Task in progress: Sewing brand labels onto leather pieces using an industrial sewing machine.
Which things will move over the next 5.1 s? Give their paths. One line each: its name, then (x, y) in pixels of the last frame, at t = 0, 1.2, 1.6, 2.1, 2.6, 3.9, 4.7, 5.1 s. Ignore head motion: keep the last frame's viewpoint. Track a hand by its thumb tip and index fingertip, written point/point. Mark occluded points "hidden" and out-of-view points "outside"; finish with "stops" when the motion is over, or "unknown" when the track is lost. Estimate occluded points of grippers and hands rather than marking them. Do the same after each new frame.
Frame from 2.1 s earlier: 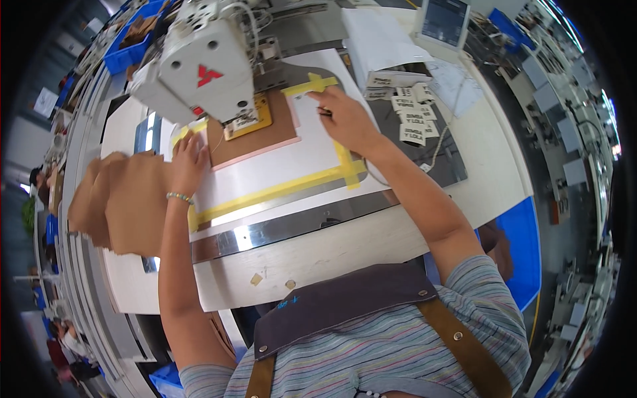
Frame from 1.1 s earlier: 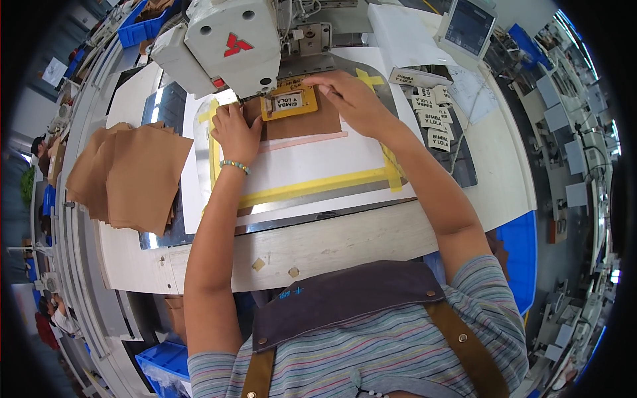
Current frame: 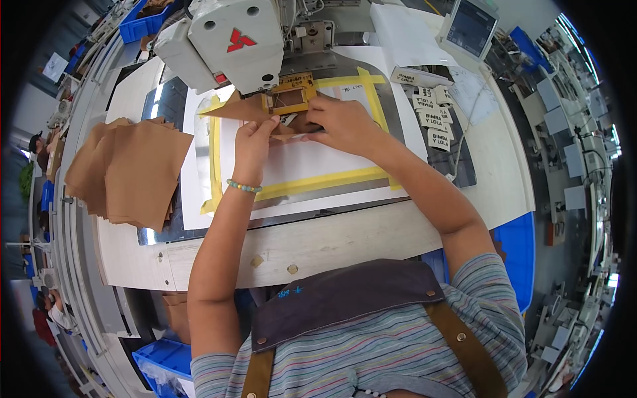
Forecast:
brown leather piece with sewn label: (269, 114) (137, 221) (148, 316) (183, 315) (193, 313) hidden hidden hidden
brown leather piece: (144, 174) (144, 174) (144, 174) (144, 174) (144, 174) (209, 137) (214, 132) (254, 115)
black thread snips on a cord: (311, 127) hidden (467, 104) (448, 104) (445, 98) (366, 114) (256, 161) (297, 145)
left hand: (271, 116)/(275, 130) (142, 235)/(140, 223) (158, 329)/(148, 331) (181, 321)/(168, 334) (126, 296)/(120, 299) (197, 123)/(197, 107) (201, 190)/(203, 176) (228, 154)/(231, 142)
right hand: (312, 138)/(307, 120) (284, 125)/(278, 122) (473, 81)/(448, 74) (452, 82)/(423, 79) (424, 92)/(420, 82) (356, 114)/(350, 111) (269, 154)/(263, 150) (306, 135)/(301, 133)

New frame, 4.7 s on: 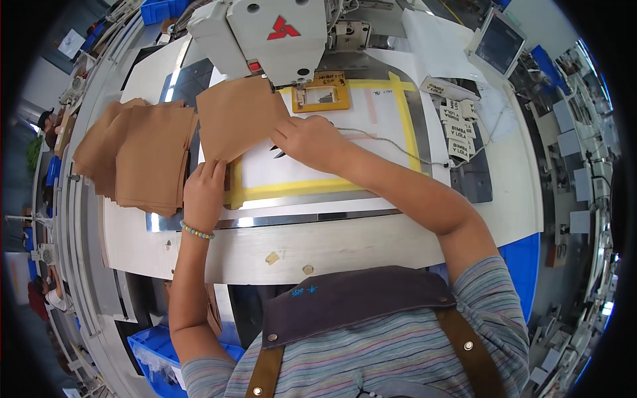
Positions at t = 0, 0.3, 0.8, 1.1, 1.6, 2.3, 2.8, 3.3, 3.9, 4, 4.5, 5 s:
brown leather piece: (239, 117) (283, 104) (324, 103) (323, 107) (320, 103) (327, 108) stops
white BIMBA Y LOLA label: hidden hidden hidden hidden hidden (482, 109) (467, 106) (470, 100) (334, 147) (333, 133) (320, 96) (321, 98)
black thread snips on a cord: (280, 151) (324, 140) (381, 156) (378, 164) (379, 164) (411, 147) (467, 113) (474, 103) (367, 131) (362, 117) (334, 77) (323, 80)
left hand: (219, 176)/(223, 161) (251, 141)/(255, 130) (282, 152)/(286, 127) (278, 159)/(280, 132) (275, 159)/(279, 136) (268, 159)/(274, 139) (267, 158)/(274, 138) (271, 155)/(277, 134) (321, 151)/(323, 147) (308, 149)/(309, 141) (306, 130)/(309, 103) (308, 123)/(311, 100)
right hand: (294, 146)/(289, 141) (334, 132)/(330, 129) (388, 149)/(376, 127) (382, 156)/(367, 132) (385, 158)/(368, 135) (403, 137)/(395, 105) (460, 117)/(465, 112) (460, 102)/(464, 100) (347, 139)/(344, 138) (342, 124)/(340, 123) (323, 86)/(326, 87) (316, 90)/(318, 89)

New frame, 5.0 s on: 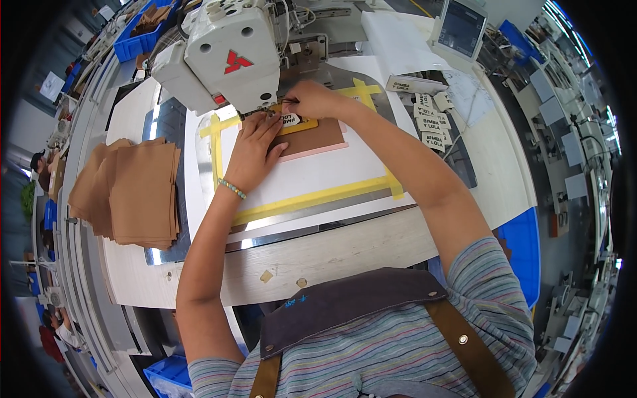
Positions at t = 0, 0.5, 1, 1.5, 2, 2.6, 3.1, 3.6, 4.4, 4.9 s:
white BIMBA Y LOLA label: (289, 119) (287, 118) (278, 121) (281, 120) (282, 118) (283, 112) (268, 114) stops
black thread snips on a cord: (292, 100) (313, 135) (303, 135) (304, 137) (302, 132) (331, 119) (359, 108) (356, 112) stops
left hand: (283, 145)/(282, 122) (282, 144)/(280, 124) (265, 150)/(267, 130) (257, 171)/(261, 151) (341, 258)/(360, 229) (361, 374)/(383, 369) (257, 146)/(260, 122) (262, 147)/(268, 125) (262, 142)/(269, 125) (248, 130)/(254, 120)
right hand: (286, 111)/(289, 110) (314, 128)/(300, 122) (304, 127)/(283, 124) (307, 128)/(285, 126) (311, 126)/(284, 122) (321, 111)/(299, 102) (355, 104)/(340, 93) (351, 109)/(336, 99) stops

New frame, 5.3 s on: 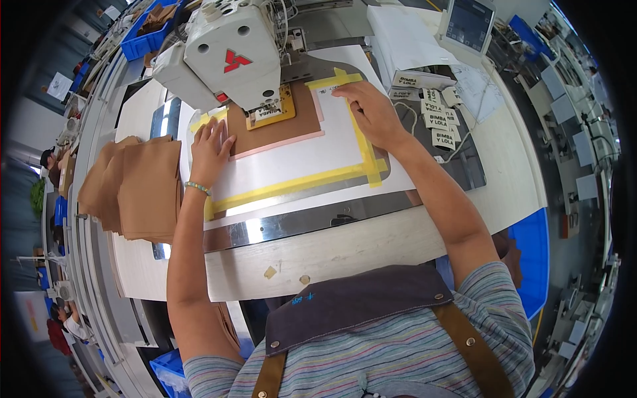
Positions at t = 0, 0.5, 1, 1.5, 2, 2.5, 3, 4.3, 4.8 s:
brown leather piece: (273, 121) (273, 121) (300, 123) (260, 172) (212, 196) (140, 296) (217, 313) (215, 321) (215, 321)
brown leather piece: (150, 189) (150, 189) (150, 189) (150, 189) (150, 189) (150, 189) (150, 189) (167, 179) (203, 158)
small bunch of brown leather pieces: hidden hidden hidden hidden hidden hidden (170, 194) (166, 189) (200, 181)
white BIMBA Y LOLA label: (266, 111) (266, 111) (293, 115) (251, 174) (203, 185) (130, 300) (218, 317) hidden hidden
black thread snips on a cord: (359, 109) (344, 133) (347, 131) (346, 154) (263, 155) (402, 141) (414, 144) (394, 154) (312, 167)
left hand: (230, 138)/(221, 122) (267, 147)/(257, 124) (273, 140)/(267, 128) (242, 207)/(236, 180) (185, 224)/(174, 203) (132, 325)/(121, 322) (223, 337)/(220, 344) (148, 182)/(152, 180) (232, 159)/(234, 154)
right hand: (354, 104)/(337, 94) (353, 131)/(342, 123) (351, 131)/(347, 126) (337, 162)/(338, 144) (257, 156)/(264, 147) (368, 111)/(359, 115) (386, 117)/(377, 121) (366, 139)/(358, 145) (298, 184)/(300, 171)

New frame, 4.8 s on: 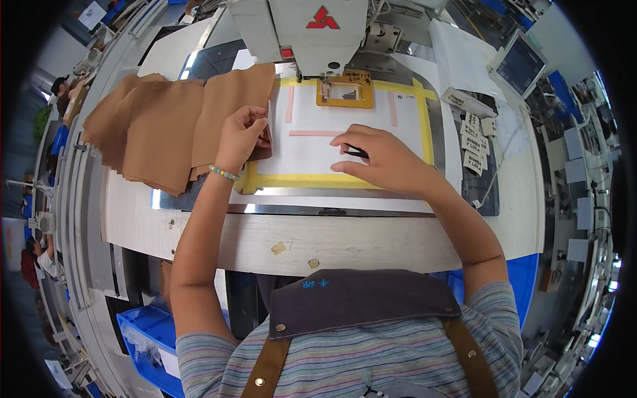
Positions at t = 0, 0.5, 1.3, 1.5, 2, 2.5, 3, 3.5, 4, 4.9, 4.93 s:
brown leather piece: (235, 111) (245, 112) (245, 100) (246, 99) (249, 96) (243, 98) (246, 103) (259, 95) (298, 98) (341, 107) (341, 106)
small bunch of brown leather pieces: (224, 134) (224, 148) (215, 131) (213, 138) (199, 117) (177, 113) (160, 125) stops
black thread snips on a cord: (355, 151) (285, 165) (283, 126) (283, 130) (278, 143) (277, 145) (287, 142) (298, 138) (335, 138) (392, 170) (392, 170)
left hand: (265, 120)/(267, 116) (206, 127)/(205, 113) (224, 155)/(215, 132) (201, 141)/(201, 134) (195, 122)/(194, 127) (161, 108)/(163, 97) (204, 155)/(202, 136) (220, 134)/(223, 124) (258, 137)/(268, 124) (293, 155)/(301, 128) (293, 155)/(301, 128)
right hand: (338, 163)/(339, 151) (295, 154)/(286, 149) (287, 132)/(282, 124) (291, 132)/(286, 125) (292, 135)/(285, 132) (289, 138)/(285, 135) (285, 135)/(283, 133) (304, 130)/(302, 125) (345, 132)/(342, 127) (395, 160)/(386, 138) (395, 160)/(386, 138)

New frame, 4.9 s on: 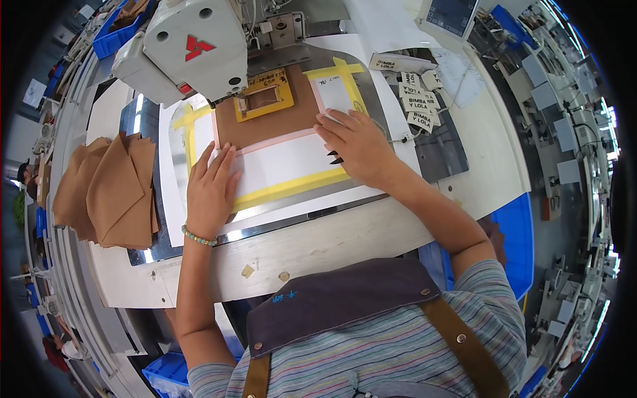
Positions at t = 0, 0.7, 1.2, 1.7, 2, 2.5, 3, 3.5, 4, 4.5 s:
white BIMBA Y LOLA label: (420, 119) (420, 119) (420, 119) (420, 119) (416, 112) (308, 116) (270, 123) (267, 102) (265, 100) (262, 100)
black thread snips on a cord: (336, 157) (344, 156) (339, 158) (461, 98) (421, 98) (343, 129) (319, 122) (281, 76) (275, 82) hidden
left hand: (235, 175)/(233, 148) (236, 173)/(234, 148) (232, 172)/(232, 150) (226, 172)/(228, 150) (226, 173)/(228, 150) (270, 146)/(284, 132) (269, 136)/(264, 129) (251, 142)/(246, 120) (260, 131)/(256, 107) (258, 130)/(253, 109)
right hand: (336, 146)/(320, 127) (339, 150)/(319, 130) (336, 148)/(320, 131) (454, 95)/(454, 82) (421, 107)/(421, 98) (330, 119)/(312, 106) (287, 134)/(288, 131) (275, 91)/(277, 90) (275, 92)/(271, 90) (296, 105)/(277, 101)

